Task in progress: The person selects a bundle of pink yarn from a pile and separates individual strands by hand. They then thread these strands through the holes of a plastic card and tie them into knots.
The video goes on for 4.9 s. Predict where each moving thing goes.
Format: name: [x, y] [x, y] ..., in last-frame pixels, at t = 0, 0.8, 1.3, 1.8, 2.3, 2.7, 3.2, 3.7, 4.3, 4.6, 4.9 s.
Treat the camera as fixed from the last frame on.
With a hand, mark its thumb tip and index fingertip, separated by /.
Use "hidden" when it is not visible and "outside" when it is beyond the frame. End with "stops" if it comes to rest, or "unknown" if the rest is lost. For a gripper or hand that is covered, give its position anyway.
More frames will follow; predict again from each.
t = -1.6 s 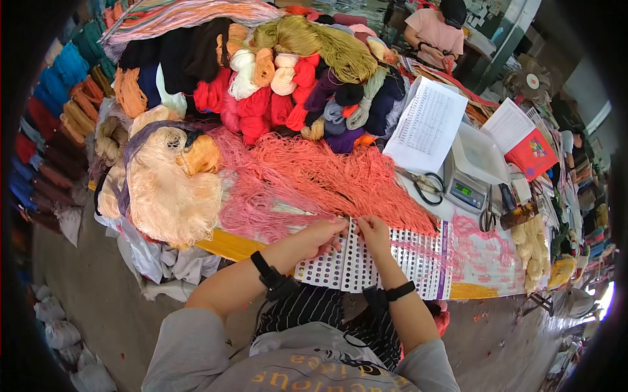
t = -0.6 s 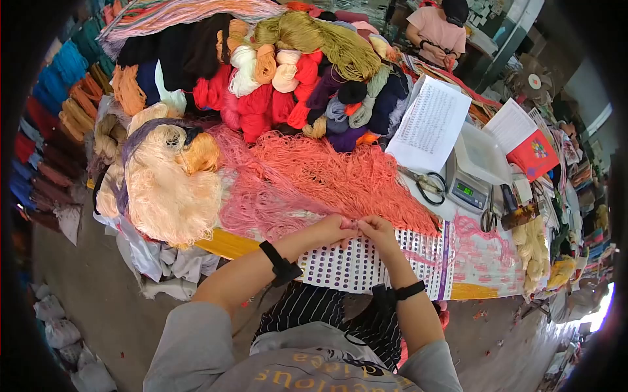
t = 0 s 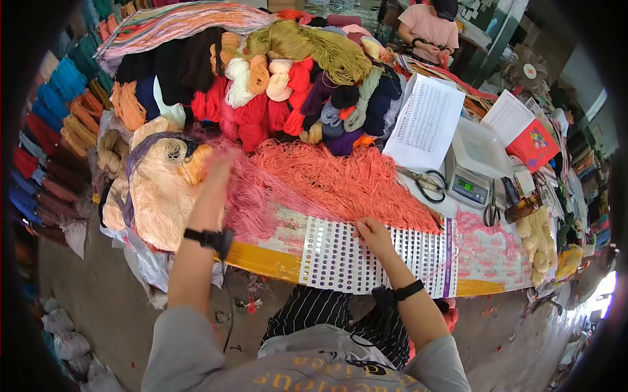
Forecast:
bundle of pink yarn: [245, 191] [258, 202] [254, 200] [253, 200] [253, 200] [251, 201] [239, 199] [257, 204] [262, 205] [265, 204] [257, 195]
left hand: [242, 153]/[245, 154] [341, 201]/[360, 211] [344, 201]/[360, 210] [340, 196]/[357, 203] [341, 197]/[366, 208] [312, 189]/[326, 216] [142, 173]/[151, 161] [326, 209]/[344, 217] [360, 226]/[363, 227] [360, 223]/[360, 229] [333, 179]/[341, 182]
right hand: [359, 223]/[356, 226] [364, 226]/[357, 234] [365, 230]/[358, 239] [370, 227]/[360, 238] [356, 233]/[355, 230] [405, 229]/[401, 229] [550, 252]/[547, 249] [381, 229]/[382, 226] [368, 224]/[367, 227] [367, 222]/[368, 226] [366, 228]/[366, 230]

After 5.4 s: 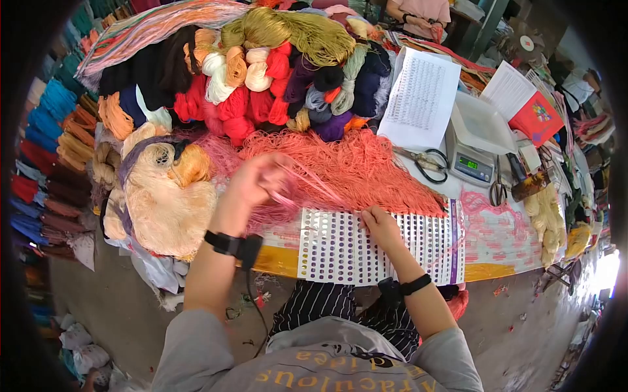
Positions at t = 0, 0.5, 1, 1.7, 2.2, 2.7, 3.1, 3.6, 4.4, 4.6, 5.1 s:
bundle of pink yarn: [265, 186] [238, 181] [258, 195] [254, 193] [254, 192] [255, 194] [237, 194] [260, 198] stops
left hand: [277, 158]/[283, 162] [282, 167]/[299, 174] [347, 193]/[376, 201] [344, 190]/[372, 198] [340, 188]/[368, 197] [297, 192]/[315, 215] [136, 181]/[144, 167] [330, 202]/[348, 209] [369, 214]/[369, 218] [350, 197]/[352, 200] [356, 208]/[357, 213]
right hand: [365, 213]/[363, 218] [364, 216]/[362, 216] [373, 225]/[367, 227] [386, 226]/[379, 234] [373, 235]/[368, 239] [453, 213]/[447, 210] [559, 240]/[555, 238] [389, 220]/[389, 217] [375, 211]/[373, 213] [373, 215]/[373, 217] [374, 215]/[372, 219]

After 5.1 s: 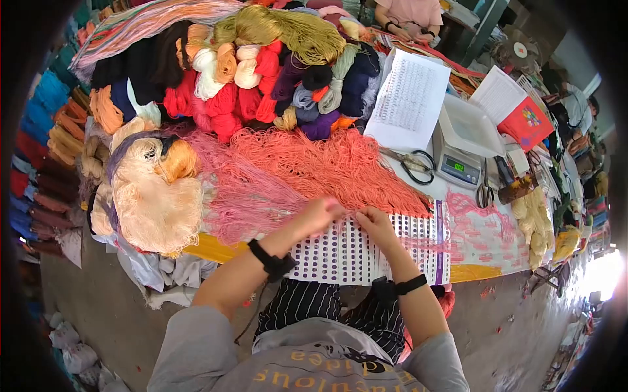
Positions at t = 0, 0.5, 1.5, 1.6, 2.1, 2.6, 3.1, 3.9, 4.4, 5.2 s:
bundle of pink yarn: [247, 194] [231, 173] [249, 197] [249, 197] [240, 191] [225, 187] [247, 193] [249, 194] [243, 184] [272, 186]
left hand: [341, 207]/[342, 212] [217, 138]/[221, 137] [350, 202]/[373, 211] [346, 200]/[370, 208] [272, 178]/[280, 198] [157, 156]/[175, 143] [345, 207]/[357, 218] [358, 212]/[358, 219] [328, 171]/[343, 166] [276, 153]/[282, 153]
right hand: [359, 214]/[356, 218] [361, 213]/[356, 217] [349, 226]/[348, 224] [353, 224]/[349, 224] [444, 218]/[438, 216] [533, 235]/[532, 228] [368, 213]/[365, 218] [369, 206]/[366, 211] [365, 216]/[366, 218] [369, 212]/[367, 217]

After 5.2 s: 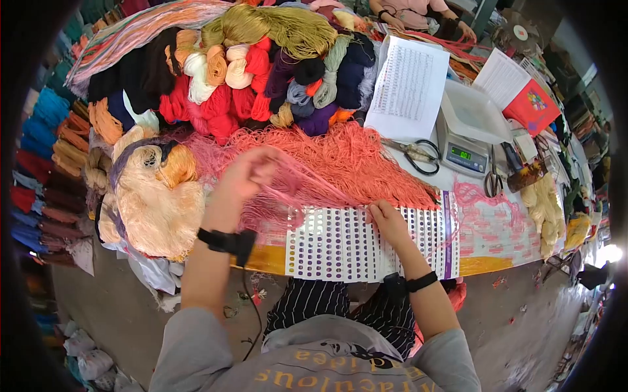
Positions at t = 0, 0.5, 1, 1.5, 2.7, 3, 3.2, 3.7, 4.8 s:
bundle of pink yarn: [269, 186] [242, 190] [252, 193] [249, 191] [244, 198] [250, 197] [254, 194] [254, 193] [269, 181]
left hand: [270, 152]/[277, 152] [327, 193]/[345, 201] [344, 192]/[369, 200] [335, 185]/[360, 191] [177, 151]/[194, 145] [337, 202]/[355, 207] [352, 208]/[365, 215] [372, 211]/[373, 215] [250, 138]/[256, 138]
right hand: [373, 207]/[370, 212] [359, 220]/[356, 217] [369, 222]/[363, 225] [377, 226]/[371, 229] [538, 186]/[534, 183] [392, 211]/[392, 209] [376, 209]/[375, 214] stops

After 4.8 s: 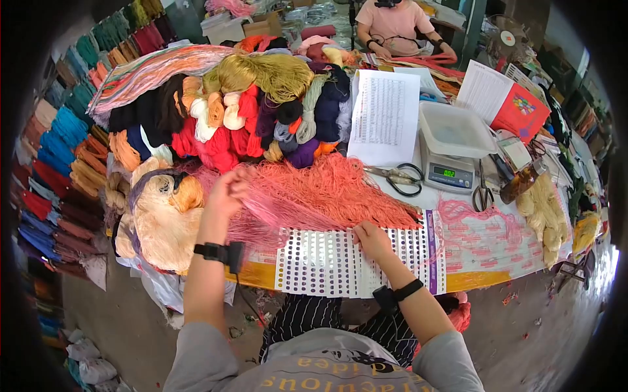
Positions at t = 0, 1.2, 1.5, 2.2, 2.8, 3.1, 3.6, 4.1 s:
bundle of pink yarn: [257, 206] [251, 213] [251, 213] [251, 219] [235, 215] [254, 214] [255, 212] [243, 211]
left hand: [241, 171]/[246, 171] [322, 211]/[352, 216] [322, 210]/[350, 219] [234, 206]/[240, 212] [282, 203]/[298, 203] [336, 226]/[351, 235] [356, 229]/[359, 234] [322, 194]/[330, 196]
right hand: [357, 228]/[358, 235] [359, 236]/[353, 243] [360, 237]/[356, 244] [492, 213]/[482, 210] [422, 218]/[424, 213] [364, 231]/[364, 233] stops

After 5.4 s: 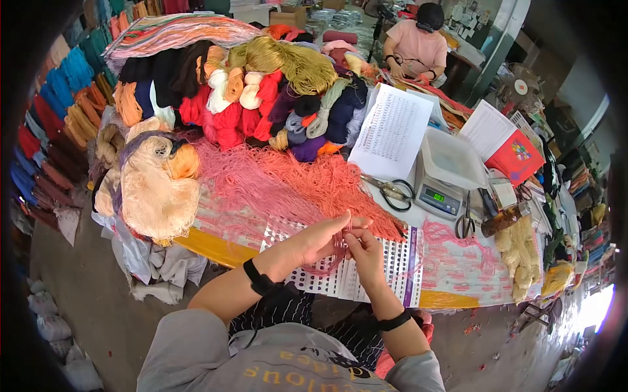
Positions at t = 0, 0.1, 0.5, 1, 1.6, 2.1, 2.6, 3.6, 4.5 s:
left hand: [349, 212]/[367, 224] [345, 210]/[364, 221] [339, 206]/[357, 216] [351, 213]/[372, 225] [339, 202]/[362, 214] [225, 178]/[226, 184] [245, 166]/[263, 170] [343, 226]/[351, 237] [342, 203]/[350, 201]
right hand: [348, 237]/[345, 235] [352, 238]/[348, 238] [358, 242]/[354, 246] [347, 245]/[347, 242] [360, 244]/[358, 246] [495, 245]/[490, 239] [487, 231]/[481, 231] [361, 233]/[359, 237] [359, 235]/[358, 238]

